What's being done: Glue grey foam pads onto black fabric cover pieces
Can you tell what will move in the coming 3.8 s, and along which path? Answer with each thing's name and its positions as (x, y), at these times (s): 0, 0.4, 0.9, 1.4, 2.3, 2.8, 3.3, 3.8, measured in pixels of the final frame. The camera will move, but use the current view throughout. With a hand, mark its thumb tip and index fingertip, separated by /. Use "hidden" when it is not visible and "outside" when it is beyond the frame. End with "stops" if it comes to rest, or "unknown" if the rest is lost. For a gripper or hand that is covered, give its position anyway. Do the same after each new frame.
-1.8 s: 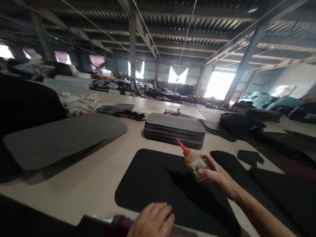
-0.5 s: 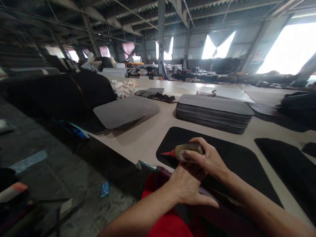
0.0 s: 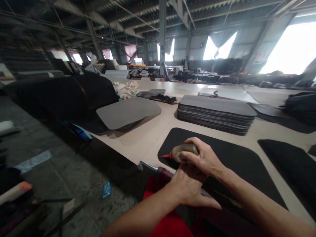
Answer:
glue bottle with red nozzle: (183, 153) (181, 148) (185, 132) (189, 123) (281, 146) (295, 154) outside outside
left hand: (222, 210)/(215, 165) (223, 211)/(214, 169) (226, 212)/(212, 171) (227, 212)/(213, 171) (206, 176)/(206, 164) (193, 159)/(191, 142) stops
right hand: (183, 152)/(184, 145) (181, 148)/(181, 141) (184, 131)/(186, 127) (188, 121)/(192, 118) (276, 142)/(283, 140) (292, 148)/(301, 148) outside outside

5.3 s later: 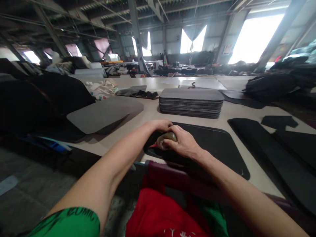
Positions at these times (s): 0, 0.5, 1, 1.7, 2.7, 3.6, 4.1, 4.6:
glue bottle with red nozzle: (165, 141) (236, 127) (259, 104) (230, 102) (230, 106) stops
black fabric strip: hidden hidden hidden hidden (272, 162) (271, 162) (276, 161) outside
left hand: (170, 133)/(172, 131) (171, 133)/(174, 129) (180, 149)/(173, 131) (174, 151)/(172, 133) unknown
right hand: (166, 141)/(167, 132) (244, 123)/(234, 125) (265, 102)/(261, 105) (228, 103)/(232, 104) (256, 130)/(261, 134) (264, 132)/(263, 133) (276, 127)/(272, 128) outside

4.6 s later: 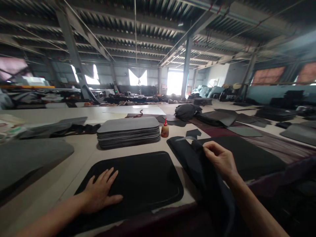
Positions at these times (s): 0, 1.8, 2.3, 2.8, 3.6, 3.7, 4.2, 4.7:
black fabric strip: (213, 184) hidden hidden outside outside (132, 233) (131, 207) (126, 196)
black fabric strip: hidden (197, 164) (197, 159) (190, 159) stops
right hand: (203, 149)/(204, 152) (199, 140)/(199, 140) (190, 140)/(188, 135) (156, 217)/(143, 198) (185, 203)/(186, 199) (186, 191)/(190, 189) unknown

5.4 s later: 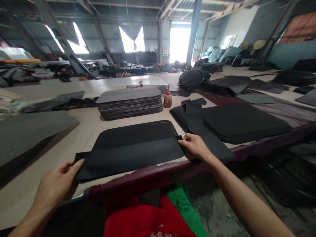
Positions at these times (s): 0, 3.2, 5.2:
black fabric strip: (134, 157) (142, 156) (137, 163)
left hand: (84, 161)/(81, 166) (100, 163)/(99, 156) unknown
right hand: (179, 141)/(185, 144) (171, 148)/(171, 141) (165, 102)/(170, 99)

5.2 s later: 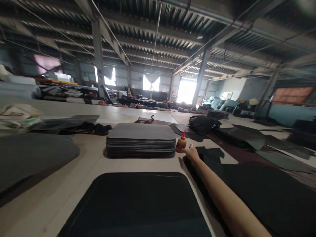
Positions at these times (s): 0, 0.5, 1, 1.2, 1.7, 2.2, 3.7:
glue bottle with red nozzle: (181, 144) (176, 153) (168, 170) (142, 216) outside outside outside

